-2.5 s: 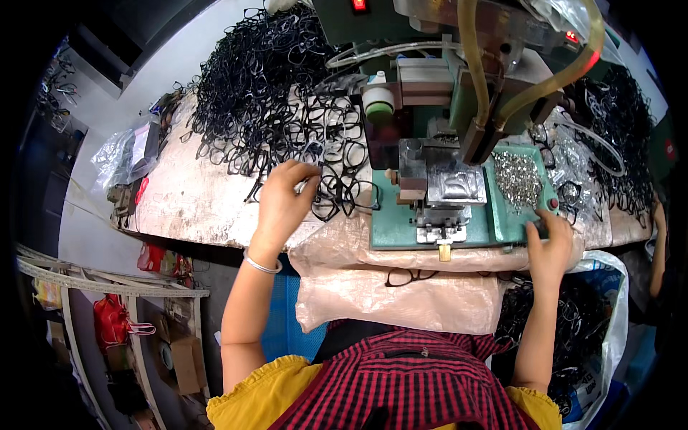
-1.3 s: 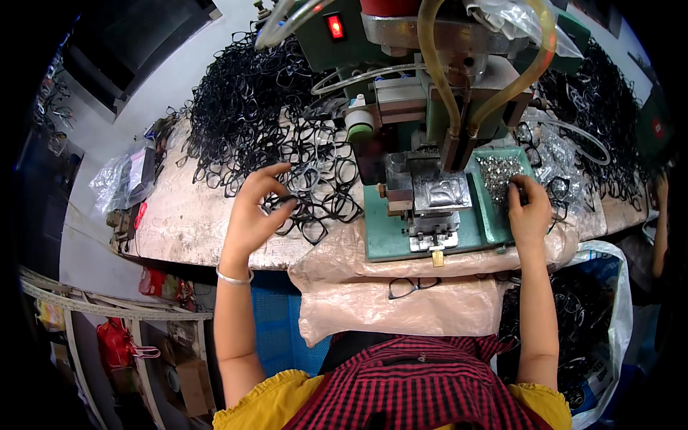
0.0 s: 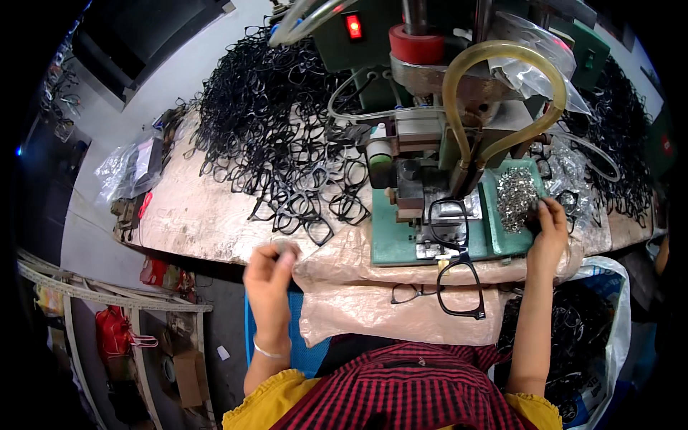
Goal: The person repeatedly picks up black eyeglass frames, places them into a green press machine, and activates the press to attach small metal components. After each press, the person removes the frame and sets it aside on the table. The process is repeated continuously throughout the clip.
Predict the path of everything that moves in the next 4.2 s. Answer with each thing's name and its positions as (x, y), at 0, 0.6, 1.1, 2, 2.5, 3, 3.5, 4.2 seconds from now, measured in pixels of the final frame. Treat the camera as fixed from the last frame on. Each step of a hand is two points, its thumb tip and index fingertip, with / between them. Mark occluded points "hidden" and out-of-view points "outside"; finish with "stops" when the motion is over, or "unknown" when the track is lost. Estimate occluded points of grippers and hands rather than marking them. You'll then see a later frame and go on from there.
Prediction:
black eyeglass frame: hidden (292, 182) (313, 192) (447, 255) stops
clear eyeglass frame: hidden hidden hidden hidden hidden hidden (303, 184) (450, 254)
left hand: (290, 256)/(290, 252) (289, 180)/(289, 169) (301, 184)/(307, 179) (447, 265)/(454, 260) (291, 187)/(279, 178) (311, 186)/(294, 183) (305, 193)/(307, 195) (452, 260)/(461, 250)
right hand: (542, 206)/(542, 198) (548, 251)/(552, 246) (465, 192)/(479, 170) (491, 198)/(492, 188) (510, 178)/(512, 169) (532, 243)/(536, 237) (464, 194)/(482, 167) (537, 193)/(545, 178)

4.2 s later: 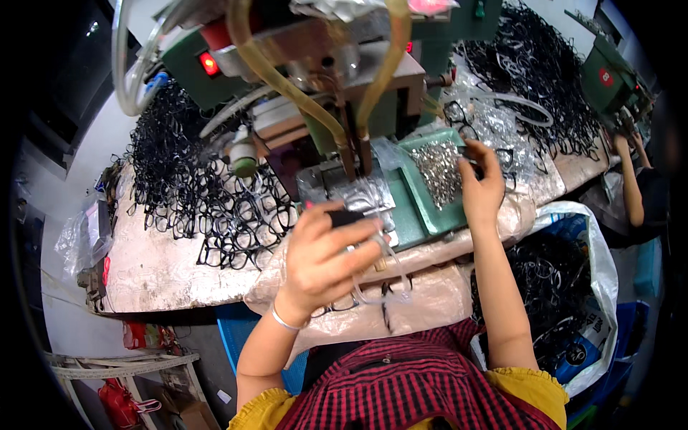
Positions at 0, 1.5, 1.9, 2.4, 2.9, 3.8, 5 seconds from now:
clear eyeglass frame: hidden (231, 233) (224, 184) (349, 257) (375, 247) (376, 246) hidden
left hand: (376, 254)/(379, 243) (222, 244)/(224, 229) (225, 196)/(227, 176) (354, 276)/(352, 267) (374, 263)/(380, 253) (264, 194)/(259, 189) (342, 267)/(347, 258)
right hand: (461, 162)/(467, 144) (378, 177)/(376, 166) (358, 186)/(370, 147) (380, 208)/(380, 199) (436, 169)/(442, 157) (488, 204)/(488, 193) (387, 199)/(388, 147)

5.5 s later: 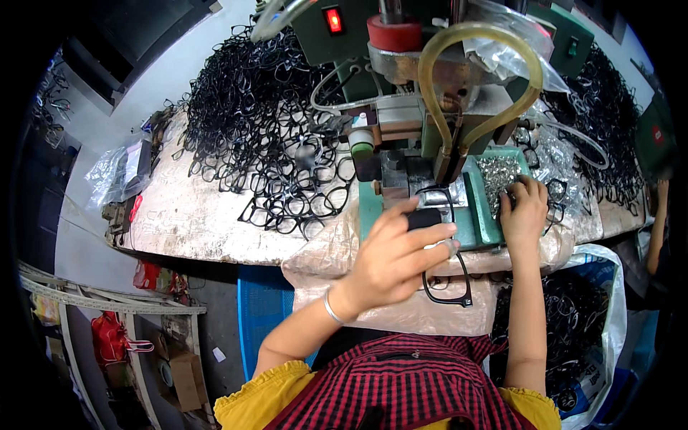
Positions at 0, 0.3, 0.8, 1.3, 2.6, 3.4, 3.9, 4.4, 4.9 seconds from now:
black eyeglass frame: hidden hidden hidden (317, 207) (436, 242) (438, 246) (438, 246) (438, 246) hidden
clear eyeglass frame: hidden hidden hidden hidden hidden hidden (295, 173) (334, 131) (442, 248)
left hand: (440, 262)/(448, 247) (201, 222)/(194, 202) (269, 172)/(266, 164) (302, 191)/(318, 198) (424, 222)/(453, 243) (313, 156)/(303, 152) (292, 166)/(294, 166) (331, 145)/(333, 124) (432, 255)/(448, 248)
right hand: (509, 197)/(515, 190) (512, 188)/(512, 181) (542, 233)/(543, 223) (457, 176)/(471, 147) (468, 286)/(469, 279) (493, 265)/(493, 263) (493, 184)/(493, 175) (443, 181)/(456, 150) (520, 194)/(521, 181)

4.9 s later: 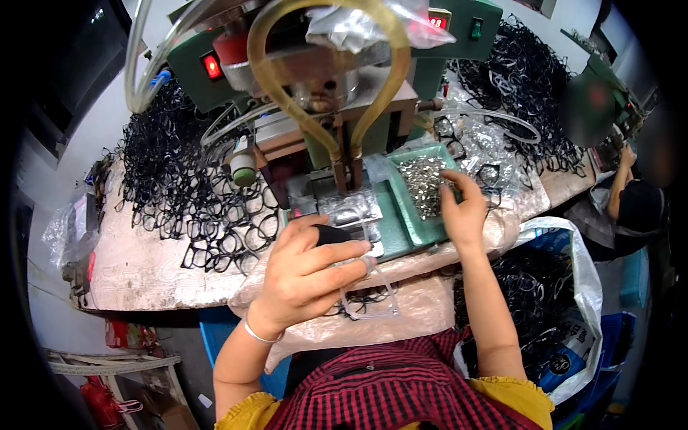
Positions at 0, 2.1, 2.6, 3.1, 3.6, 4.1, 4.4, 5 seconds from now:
black eyeglass frame: hidden (207, 173) (358, 263) (357, 260) (357, 260) (357, 260) (357, 260) hidden
black eyeglass frame: hidden hidden hidden hidden hidden hidden (215, 210) (360, 258)
left hand: (353, 272)/(365, 262) (209, 194)/(215, 162) (358, 273)/(366, 263) (234, 204)/(224, 192) (203, 182)/(208, 171) (242, 228)/(256, 217) (200, 210)/(208, 197) (356, 271)/(369, 260)
right hand: (445, 189)/(443, 176) (354, 197)/(375, 155) (455, 221)/(458, 202) (425, 183)/(425, 177) (437, 186)/(437, 176) (382, 190)/(386, 168) (357, 195)/(370, 160) (433, 194)/(436, 188)

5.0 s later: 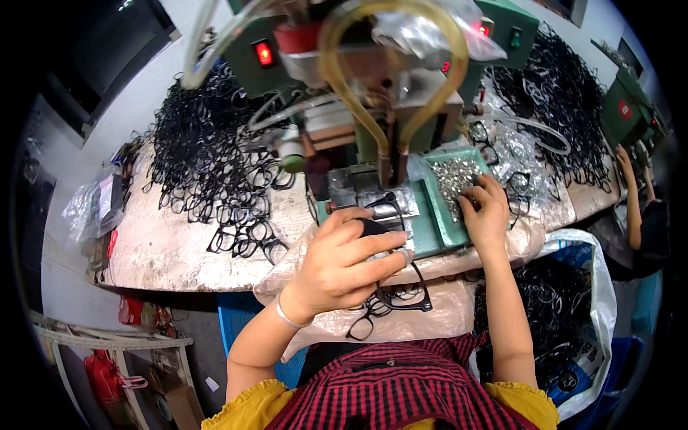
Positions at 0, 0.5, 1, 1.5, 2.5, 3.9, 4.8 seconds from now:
black eyeglass frame: hidden hidden hidden (233, 219) (399, 258) (396, 257) hidden
black eyeglass frame: hidden hidden hidden hidden hidden (241, 189) (400, 253)
left hand: (390, 267)/(404, 257) (283, 357)/(274, 349) (245, 307)/(237, 296) (239, 216)/(239, 212) (389, 273)/(400, 257) (232, 180)/(241, 181) (405, 240)/(416, 253)
right hand: (467, 198)/(470, 192) (486, 193)/(483, 186) (498, 214)/(498, 205) (429, 195)/(429, 184) (482, 223)/(488, 206) (423, 191)/(423, 174) (485, 184)/(497, 162)

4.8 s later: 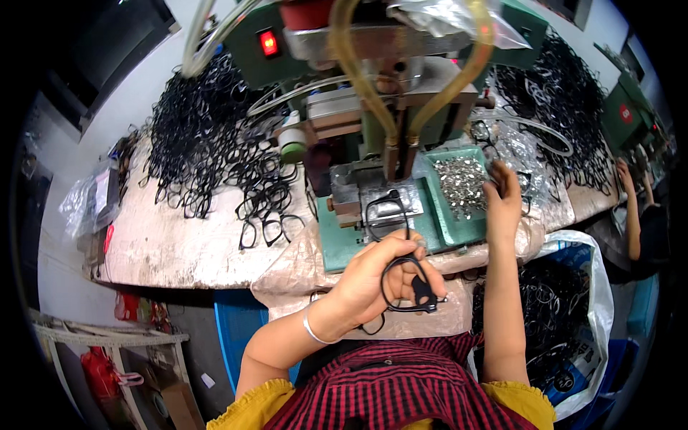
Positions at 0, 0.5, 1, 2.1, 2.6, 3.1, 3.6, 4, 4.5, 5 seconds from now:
black eyeglass frame: hidden hidden hidden (260, 212) (391, 251) (395, 254) (395, 254) (395, 254) (395, 254) hidden
black eyeglass frame: hidden hidden hidden (279, 259) (384, 323) (395, 369) (184, 185) (214, 192) (239, 208) (388, 250)
left hand: (405, 239)/(417, 252) (373, 294)/(386, 295) (242, 194)/(243, 183) (240, 195)/(259, 201) (400, 229)/(412, 249) (401, 402)/(432, 376) (186, 183)/(187, 185) (219, 180)/(217, 170) (224, 211)/(230, 201) (381, 270)/(391, 260)
right hand: (485, 183)/(497, 161) (459, 190)/(465, 188) (468, 186)/(468, 181) (392, 199)/(413, 156) (485, 200)/(494, 180) (470, 197)/(474, 193) (471, 181)/(470, 172) (471, 214)/(473, 206) (403, 188)/(416, 157) (444, 189)/(447, 149)

